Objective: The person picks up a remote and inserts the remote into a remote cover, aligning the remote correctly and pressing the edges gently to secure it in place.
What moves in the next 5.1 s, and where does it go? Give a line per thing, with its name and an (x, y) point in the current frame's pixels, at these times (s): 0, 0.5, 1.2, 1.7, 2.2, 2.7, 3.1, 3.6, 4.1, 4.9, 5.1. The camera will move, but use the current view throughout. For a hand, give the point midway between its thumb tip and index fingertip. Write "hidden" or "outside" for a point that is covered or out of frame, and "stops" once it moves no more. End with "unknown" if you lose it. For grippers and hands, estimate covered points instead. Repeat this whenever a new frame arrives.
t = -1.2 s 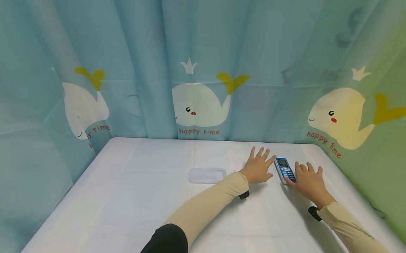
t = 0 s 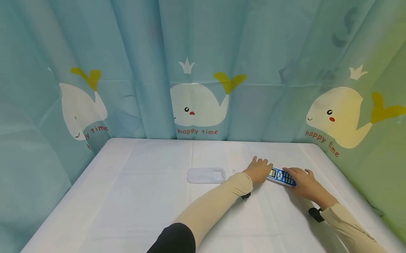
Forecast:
blue and white remote control: (280, 176) (278, 173) (254, 163) (231, 159) (221, 161) (222, 158) (218, 163) (219, 164) (222, 164) (232, 167) (236, 169)
left hand: (269, 171) (264, 170) (242, 161) (220, 158) (209, 161) (209, 158) (207, 163) (209, 162) (214, 168) (211, 165) (210, 166)
right hand: (288, 180) (285, 176) (257, 164) (234, 161) (227, 162) (230, 159) (230, 163) (231, 162) (233, 159) (240, 168) (243, 169)

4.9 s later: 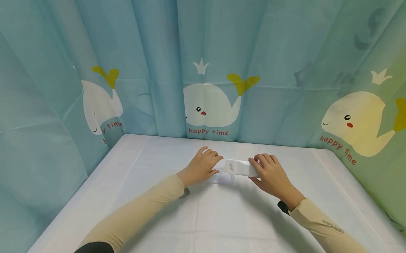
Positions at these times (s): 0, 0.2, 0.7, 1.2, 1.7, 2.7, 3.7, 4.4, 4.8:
blue and white remote control: (242, 168) (246, 171) (241, 174) (240, 176) (241, 174) (239, 174) (234, 177) (232, 178) (235, 169)
translucent silicone remote cover: (216, 176) (216, 176) (216, 176) (216, 176) (216, 175) (218, 174) (212, 179) (214, 179) (220, 162)
right hand: (250, 170) (253, 171) (248, 172) (246, 175) (246, 173) (245, 177) (239, 179) (237, 179) (240, 174)

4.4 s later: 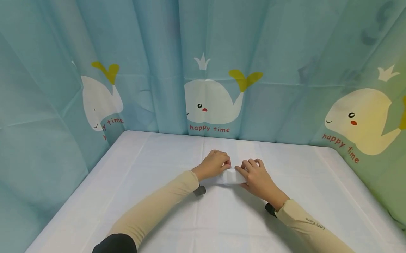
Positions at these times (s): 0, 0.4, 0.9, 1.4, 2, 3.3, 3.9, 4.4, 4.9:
blue and white remote control: (233, 176) (236, 167) (236, 167) (232, 166) (229, 171) (232, 155) (229, 159) (226, 168) (230, 153)
translucent silicone remote cover: (215, 177) (222, 161) (222, 160) (216, 161) (213, 171) (217, 143) (216, 154) (210, 164) (216, 144)
left hand: (229, 167) (220, 170) (219, 165) (222, 169) (223, 163) (222, 163) (218, 162) (223, 160) (223, 162)
right hand: (238, 177) (241, 172) (238, 172) (236, 171) (233, 172) (239, 160) (236, 163) (231, 170) (238, 159)

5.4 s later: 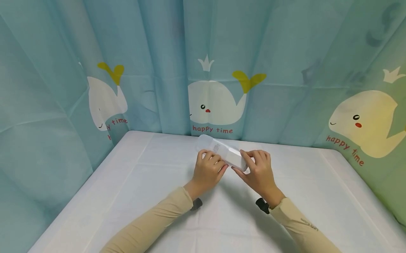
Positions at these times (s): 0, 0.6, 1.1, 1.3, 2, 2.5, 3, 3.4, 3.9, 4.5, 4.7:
blue and white remote control: (230, 156) (229, 165) (230, 161) (230, 160) (229, 162) (230, 157) (230, 156) (230, 158) (228, 161) (231, 149) (230, 150)
translucent silicone remote cover: (218, 150) (213, 160) (218, 158) (218, 158) (217, 159) (218, 152) (219, 150) (218, 151) (215, 155) (223, 143) (222, 145)
left hand: (225, 166) (227, 157) (223, 160) (219, 158) (216, 157) (217, 152) (225, 164) (228, 168) (231, 161) (227, 162) (226, 162)

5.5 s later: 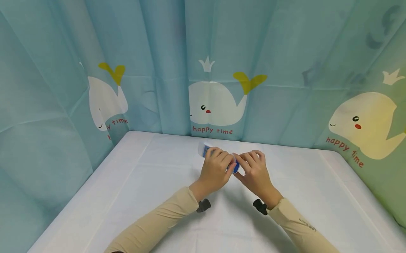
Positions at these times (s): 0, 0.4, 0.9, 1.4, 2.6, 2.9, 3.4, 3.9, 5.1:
translucent silicone remote cover: (218, 157) (222, 156) (223, 162) (223, 156) (222, 163) stops
left hand: (233, 162) (228, 160) (222, 162) (226, 163) (220, 160) (217, 160) (219, 161) (227, 164) (222, 162)
right hand: (233, 164) (238, 163) (238, 168) (239, 165) (239, 168) (242, 167) (241, 168) (240, 167) (241, 164)

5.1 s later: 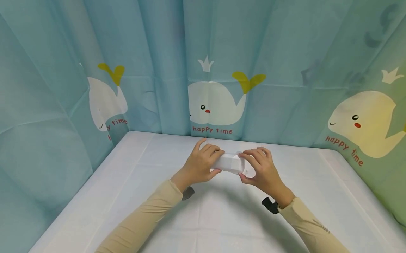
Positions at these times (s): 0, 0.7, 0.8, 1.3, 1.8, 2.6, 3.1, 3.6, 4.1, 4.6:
blue and white remote control: (224, 162) (222, 165) (222, 164) (218, 167) (221, 170) (220, 178) (219, 182) (220, 181) (223, 179) (224, 178)
translucent silicone remote cover: (224, 162) (222, 165) (222, 165) (219, 168) (222, 170) (221, 178) (219, 182) (220, 181) (223, 179) (224, 178)
left hand: (222, 162) (221, 168) (221, 167) (218, 169) (218, 173) (217, 181) (217, 185) (218, 183) (222, 181) (222, 180)
right hand: (240, 164) (245, 171) (245, 170) (242, 177) (246, 177) (246, 186) (245, 185) (245, 185) (247, 177) (249, 175)

